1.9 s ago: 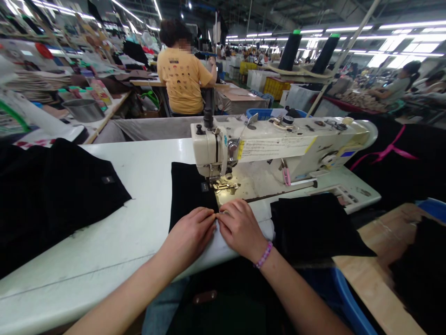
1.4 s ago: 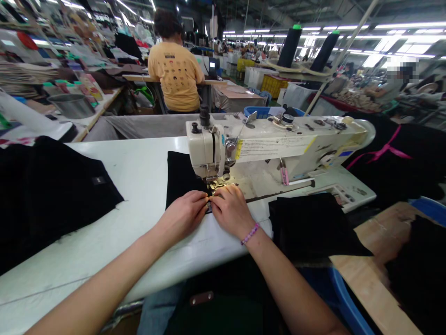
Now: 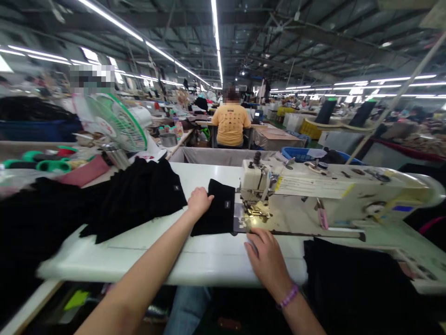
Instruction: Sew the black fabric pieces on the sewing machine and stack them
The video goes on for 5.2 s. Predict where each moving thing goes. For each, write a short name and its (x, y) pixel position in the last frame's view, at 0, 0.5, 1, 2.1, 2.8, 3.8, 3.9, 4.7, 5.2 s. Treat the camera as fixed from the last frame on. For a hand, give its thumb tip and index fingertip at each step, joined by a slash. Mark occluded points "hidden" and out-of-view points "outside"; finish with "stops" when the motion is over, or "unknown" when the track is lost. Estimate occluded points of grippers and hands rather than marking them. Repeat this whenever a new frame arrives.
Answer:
black fabric piece with small label: (217, 207) (203, 199) (179, 183) stops
black fabric piece with small label: (359, 284) (359, 284) (356, 276) (263, 213) (243, 224) (254, 238) (255, 240) (268, 270) (262, 270)
right hand: (250, 241)/(245, 238) (327, 274)/(335, 258) (323, 293)/(326, 282) (293, 241)/(289, 223) (293, 270)/(290, 266) (304, 231)/(304, 221) (294, 235)/(294, 223) (287, 238)/(292, 241) (284, 234)/(283, 237)

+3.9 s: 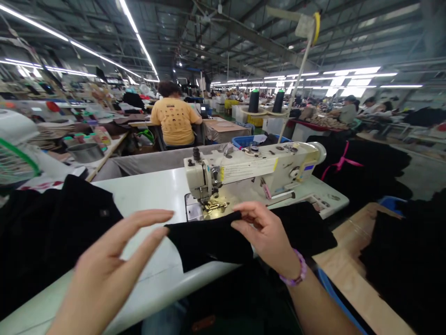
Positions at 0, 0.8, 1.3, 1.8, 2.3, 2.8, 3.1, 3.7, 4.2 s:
black fabric piece with small label: (209, 240) (217, 268) (214, 269) (191, 266) (180, 264) (184, 275) (175, 271) (173, 277) (183, 262)
right hand: (235, 223)/(234, 212) (221, 231)/(227, 231) (222, 227)/(220, 231) (224, 233)/(234, 236) (217, 260)/(215, 254) (208, 262)/(208, 246) (206, 260)/(211, 247) (205, 281)/(223, 268) (221, 226)/(221, 226)

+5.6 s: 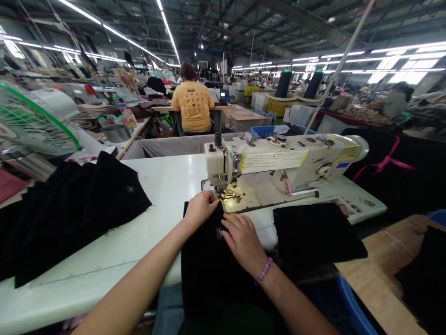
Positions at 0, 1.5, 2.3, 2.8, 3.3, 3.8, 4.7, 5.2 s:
black fabric piece with small label: (208, 253) (208, 240) (206, 234) (201, 235) (203, 234) (210, 240) (209, 230) (206, 221)
left hand: (215, 201)/(215, 204) (214, 192)/(213, 194) (191, 294)/(190, 298) (185, 294)/(189, 303) (183, 288)/(188, 309) (191, 288)/(192, 313) (229, 261)/(230, 259) (229, 253)/(235, 241)
right hand: (224, 231)/(220, 223) (223, 220)/(219, 214) (196, 285)/(188, 284) (197, 284)/(183, 285) (211, 268)/(198, 264) (236, 253)/(237, 268) (241, 252)/(238, 254) (236, 258)/(230, 258)

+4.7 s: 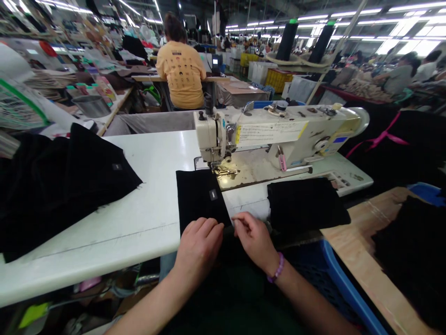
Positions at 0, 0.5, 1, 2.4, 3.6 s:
black fabric piece with small label: (201, 205) (197, 191) (195, 175) (185, 152) (160, 167)
left hand: (221, 231)/(222, 230) (221, 224)/(227, 214) (217, 211)/(221, 207) (207, 178)/(212, 177) (152, 157)/(144, 154)
right hand: (233, 223)/(230, 225) (228, 228)/(222, 228) (221, 209)/(215, 209) (214, 196)/(214, 187) (214, 200)/(214, 193)

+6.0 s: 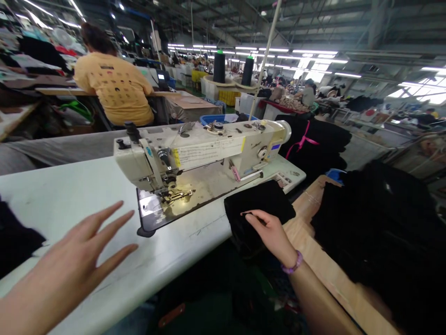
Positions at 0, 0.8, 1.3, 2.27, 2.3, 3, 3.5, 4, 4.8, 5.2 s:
black fabric piece with small label: (258, 212) (178, 225) (156, 256) (157, 292) (155, 293) (138, 290) (159, 320) outside (114, 334) (132, 301)
left hand: (138, 245)/(145, 216) (150, 194)/(149, 196) (127, 250)/(107, 224) (164, 250)/(169, 227) (163, 250)/(172, 227) (154, 252)/(171, 229) (160, 255)/(171, 234) (165, 251)/(170, 243) (64, 268)/(70, 262) (50, 275)/(53, 269)
right hand: (247, 215)/(243, 218) (220, 210)/(219, 202) (197, 226)/(197, 207) (181, 236)/(191, 233) (181, 234)/(190, 233) (178, 244)/(188, 235) (177, 244)/(180, 240) (180, 241)/(172, 247) (189, 245)/(197, 243) (190, 225)/(186, 225)

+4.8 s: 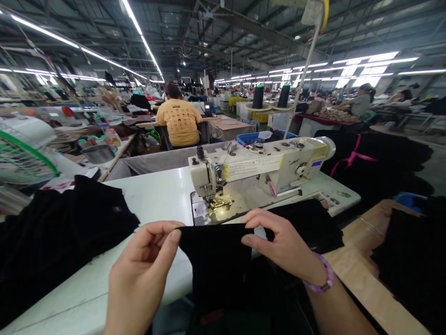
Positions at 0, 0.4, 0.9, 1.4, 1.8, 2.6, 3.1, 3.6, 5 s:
black fabric piece with small label: (217, 265) (219, 254) (234, 263) (202, 267) (200, 263) (200, 253) (201, 251) (201, 250) (191, 244)
left hand: (178, 230)/(177, 230) (171, 233)/(167, 232) (217, 232)/(232, 225) (203, 206)/(203, 212) (207, 213)/(206, 217) (205, 205)/(205, 211) (205, 204)/(205, 209) (202, 206)/(202, 203) (175, 300)/(179, 298)
right hand: (242, 237)/(247, 237) (243, 221)/(240, 221) (229, 231)/(231, 228) (216, 246)/(213, 263) (213, 248)/(211, 233) (210, 235)/(210, 226) (211, 234)/(210, 225) (214, 230)/(211, 226) (190, 291)/(184, 294)

